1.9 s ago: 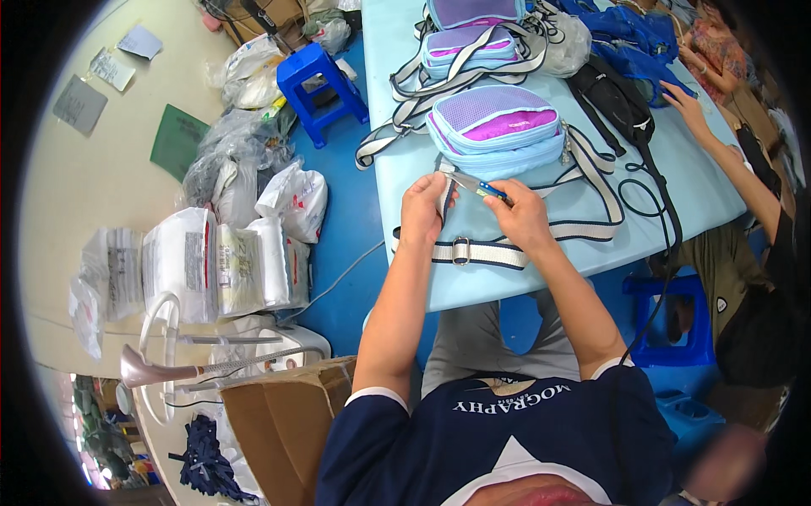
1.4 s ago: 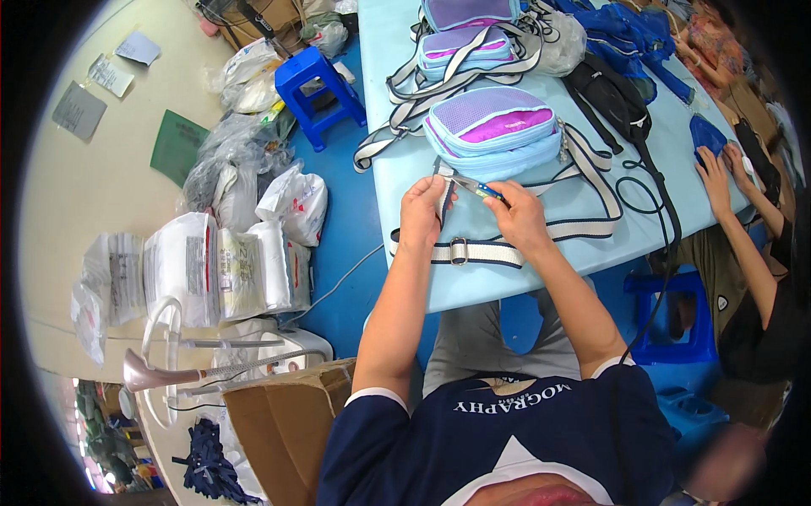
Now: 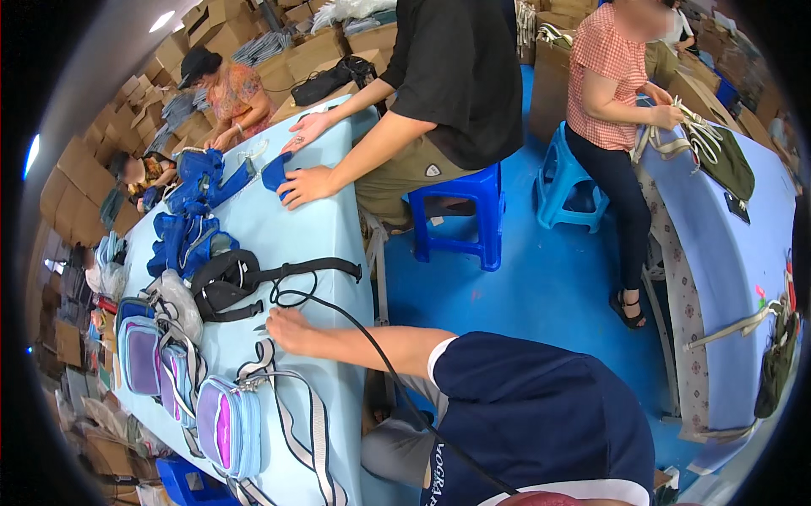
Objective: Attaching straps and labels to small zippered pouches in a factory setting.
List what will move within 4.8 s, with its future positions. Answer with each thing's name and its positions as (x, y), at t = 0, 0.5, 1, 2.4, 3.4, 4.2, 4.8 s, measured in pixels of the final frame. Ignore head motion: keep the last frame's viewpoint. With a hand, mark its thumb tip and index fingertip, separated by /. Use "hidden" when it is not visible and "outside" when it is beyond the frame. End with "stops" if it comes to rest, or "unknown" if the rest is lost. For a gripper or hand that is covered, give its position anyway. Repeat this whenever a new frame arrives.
white strap with navy edges: (317, 449) (316, 431) (318, 435) (327, 443) (356, 475) (338, 466) (340, 462)
blue and yellow thread snips: (264, 329) (283, 330) stops
left hand: outside (335, 468)/(315, 468) (341, 473)/(320, 474) (353, 491)/(326, 490) (379, 477)/(351, 476) (354, 470)/(324, 468) (352, 470)/(321, 466)
right hand: (285, 334)/(278, 325) (298, 368)/(301, 366) (297, 369)/(305, 368) (300, 367)/(301, 364) (365, 475)/(354, 465) (348, 461)/(329, 453) (344, 444)/(340, 439)

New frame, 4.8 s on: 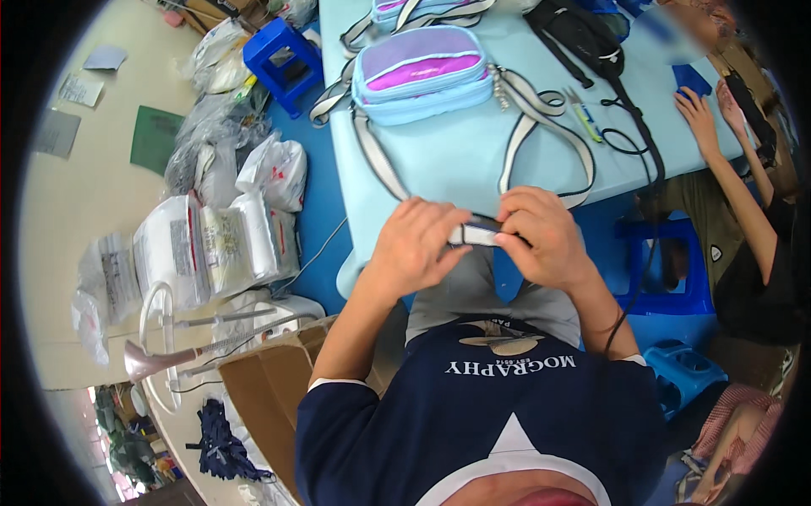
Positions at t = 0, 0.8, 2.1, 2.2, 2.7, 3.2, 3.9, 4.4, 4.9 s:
light blue and purple zippered pouch: (422, 75) (422, 75) (442, 97) (440, 99) (442, 64) (473, 32) (480, 65) (471, 72) (471, 72)
white strap with navy edges: (476, 233) (445, 190) (482, 250) (466, 261) (410, 223) (377, 231) (407, 269) (425, 217) (417, 213)
left hand: (460, 244)/(465, 210) (369, 160)/(368, 130) (423, 248)/(446, 236) (416, 256)/(437, 247) (355, 256)/(364, 237) (334, 263)/(342, 249) (371, 295)/(377, 287) (371, 215)/(377, 210) (358, 216)/(369, 204)
right hand: (507, 234)/(517, 230) (537, 281)/(545, 277) (441, 45)/(472, 39) (428, 58)/(449, 37) (447, 18)/(467, 6) outside (492, 15)/(520, 16) (563, 83)/(561, 80) (545, 114)/(541, 99)

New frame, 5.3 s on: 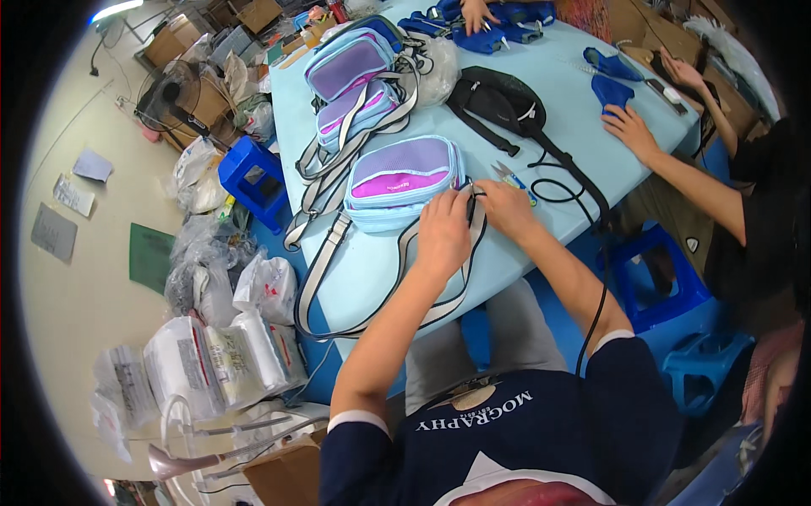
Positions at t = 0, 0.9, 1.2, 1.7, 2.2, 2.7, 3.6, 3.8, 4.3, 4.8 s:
white strap with navy edges: (355, 329) (443, 289) (445, 293) (437, 293) (360, 333) (405, 309) (402, 296) (405, 276) (378, 307) (370, 320)
left hand: (458, 225)/(464, 198) (472, 198)/(471, 195) (470, 192)/(464, 198) (469, 187)/(464, 189) (477, 210)/(477, 195) (393, 336)/(375, 314) (389, 321)/(375, 312) (393, 297)/(379, 282) (448, 256)/(444, 243) (445, 296)/(432, 288)
right hand: (481, 198)/(479, 185) (481, 187)/(482, 187) (476, 193)/(478, 194) (480, 182)/(484, 187) (485, 182)/(486, 179) (480, 216)/(466, 206) (498, 218)/(486, 202) (499, 221)/(487, 200) (467, 242)/(457, 232) (460, 261)/(451, 247)

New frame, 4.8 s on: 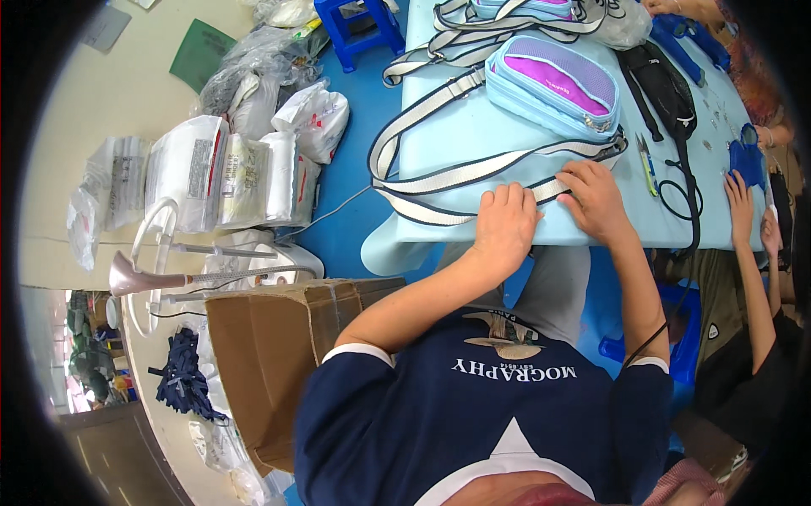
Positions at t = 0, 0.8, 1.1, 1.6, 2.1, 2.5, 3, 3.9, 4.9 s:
white strap with navy edges: (444, 196) (472, 187) (459, 192) (488, 204) (514, 204) (490, 196) (499, 183) (456, 203) (458, 183)
left hand: (535, 216)/(529, 200) (454, 227)/(444, 216) (414, 234)/(410, 233) (481, 236)/(479, 225) (489, 219)/(487, 203) (472, 201)/(462, 187) (484, 190)/(457, 161) (531, 205)/(538, 186) (529, 188)/(523, 182)
right hand: (568, 194)/(570, 175) (610, 194)/(615, 189) (592, 186)/(592, 174) (518, 171)/(522, 169) (573, 188)/(571, 186) (532, 197)/(530, 184) (618, 168)/(626, 147) (565, 191)/(566, 182) (621, 195)/(624, 176)

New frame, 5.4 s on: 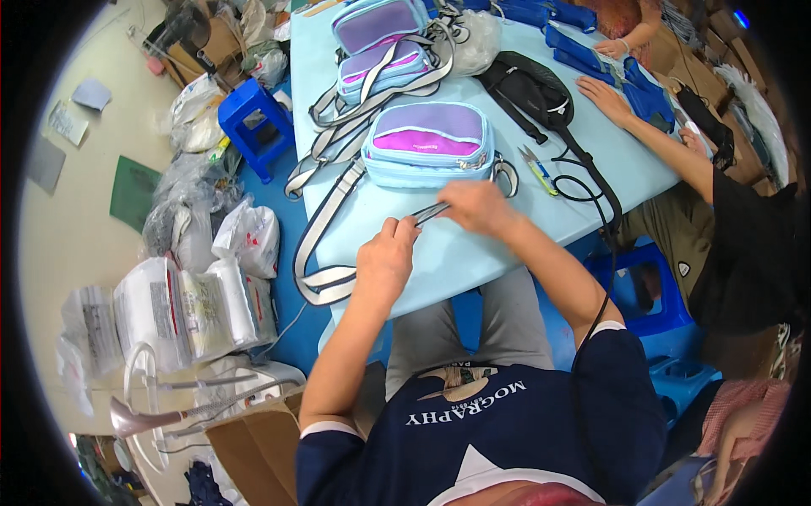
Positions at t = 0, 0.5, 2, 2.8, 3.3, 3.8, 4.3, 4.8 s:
white strap with navy edges: (355, 272) (432, 275) (425, 278) (408, 291) (404, 292) (409, 286) (411, 285) (435, 284)
left hand: (420, 233)/(410, 224) (408, 303)/(407, 291) (393, 252)/(404, 223) (362, 289)/(366, 277) (336, 293)/(333, 293) (331, 278)/(338, 267) (330, 293)/(338, 275) (415, 316)/(425, 296)
right hand: (446, 218)/(446, 199) (501, 191)/(504, 171) (461, 255)/(455, 240) (451, 283)/(457, 270) (503, 262)/(496, 251) (513, 259)/(508, 247) (545, 242)/(541, 236) (536, 244)/(528, 232)

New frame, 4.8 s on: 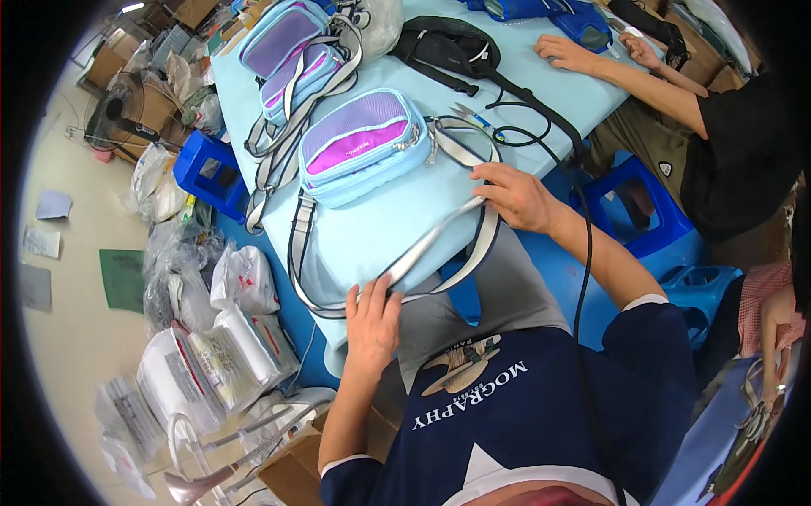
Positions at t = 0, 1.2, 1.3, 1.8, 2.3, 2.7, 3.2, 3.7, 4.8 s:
white strap with navy edges: (405, 273) (355, 286) (356, 289) (363, 297) (391, 292) (377, 301) (399, 290) (382, 267) (383, 271)
left hand: (399, 310)/(401, 288) (430, 218)/(413, 192) (432, 220)/(417, 194) (417, 228)/(415, 220) (436, 268)/(424, 272) (432, 286)/(421, 273) (379, 291)/(373, 283) (342, 288)/(321, 286) (305, 271)/(287, 255)
right hand: (496, 200)/(482, 191) (458, 190)/(452, 182) (456, 188)/(449, 179) (444, 183)/(434, 171) (456, 138)/(449, 126) (440, 248)/(421, 248) (434, 299)/(411, 265) (435, 239)/(437, 229) (425, 252)/(418, 237)

